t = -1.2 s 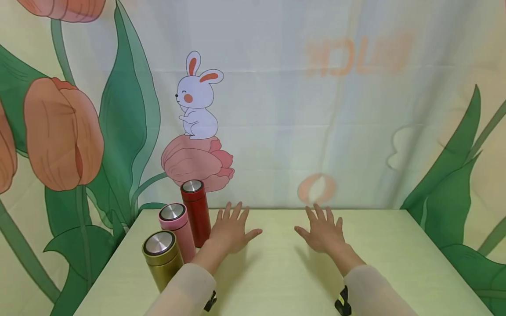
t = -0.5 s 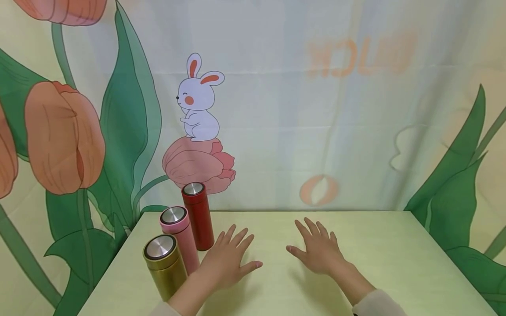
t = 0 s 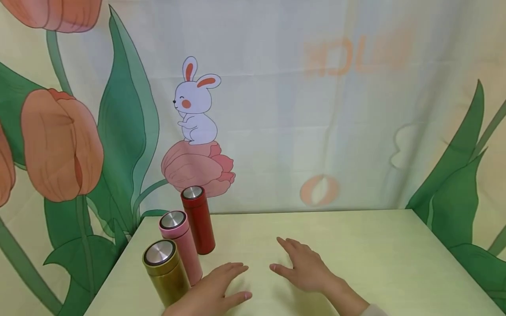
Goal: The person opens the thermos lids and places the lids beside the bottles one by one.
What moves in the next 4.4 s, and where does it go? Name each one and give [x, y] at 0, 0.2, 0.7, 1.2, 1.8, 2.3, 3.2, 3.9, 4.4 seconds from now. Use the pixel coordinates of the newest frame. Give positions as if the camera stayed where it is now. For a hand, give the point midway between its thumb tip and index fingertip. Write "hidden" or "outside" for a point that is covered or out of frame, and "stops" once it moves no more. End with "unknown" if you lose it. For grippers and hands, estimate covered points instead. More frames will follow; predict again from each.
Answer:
gold thermos bottle: [168, 280] [168, 280] [168, 280] [168, 280] [168, 280] [171, 284] [172, 284] [187, 277] [207, 269]
gold thermos lid with silver top: [160, 255] [160, 255] [160, 255] [160, 255] [160, 255] [160, 255] [159, 256] [176, 249] [199, 240]
left hand: [246, 267] [241, 277] [219, 300] [189, 309] [172, 288] [176, 277] [177, 278] [193, 271] [213, 264]
right hand: [266, 240] [259, 246] [242, 257] [226, 264] [207, 269] [187, 275] [184, 271] [198, 265] [215, 259]

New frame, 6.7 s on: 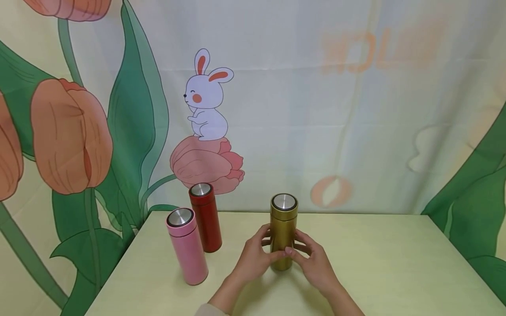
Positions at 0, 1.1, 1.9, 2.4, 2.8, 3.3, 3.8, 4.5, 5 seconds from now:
gold thermos bottle: [282, 236] [295, 232] [295, 234] [294, 235] [294, 236] [294, 239] stops
gold thermos lid with silver top: [284, 205] [296, 201] [296, 204] [297, 206] [297, 207] [296, 210] stops
left hand: [274, 227] [285, 223] [286, 225] [286, 227] [287, 228] [287, 233] stops
right hand: [279, 229] [291, 225] [291, 226] [290, 227] [290, 228] [288, 231] [286, 235] stops

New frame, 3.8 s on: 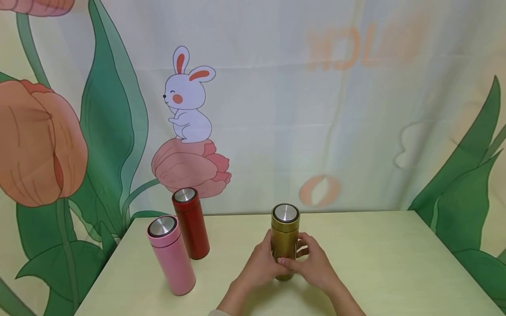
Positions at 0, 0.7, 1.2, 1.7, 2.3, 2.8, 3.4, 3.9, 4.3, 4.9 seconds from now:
right hand: [275, 238] [274, 239] [274, 239] [277, 234] [281, 226] [280, 221] [278, 212] [271, 209] [266, 212] [267, 211]

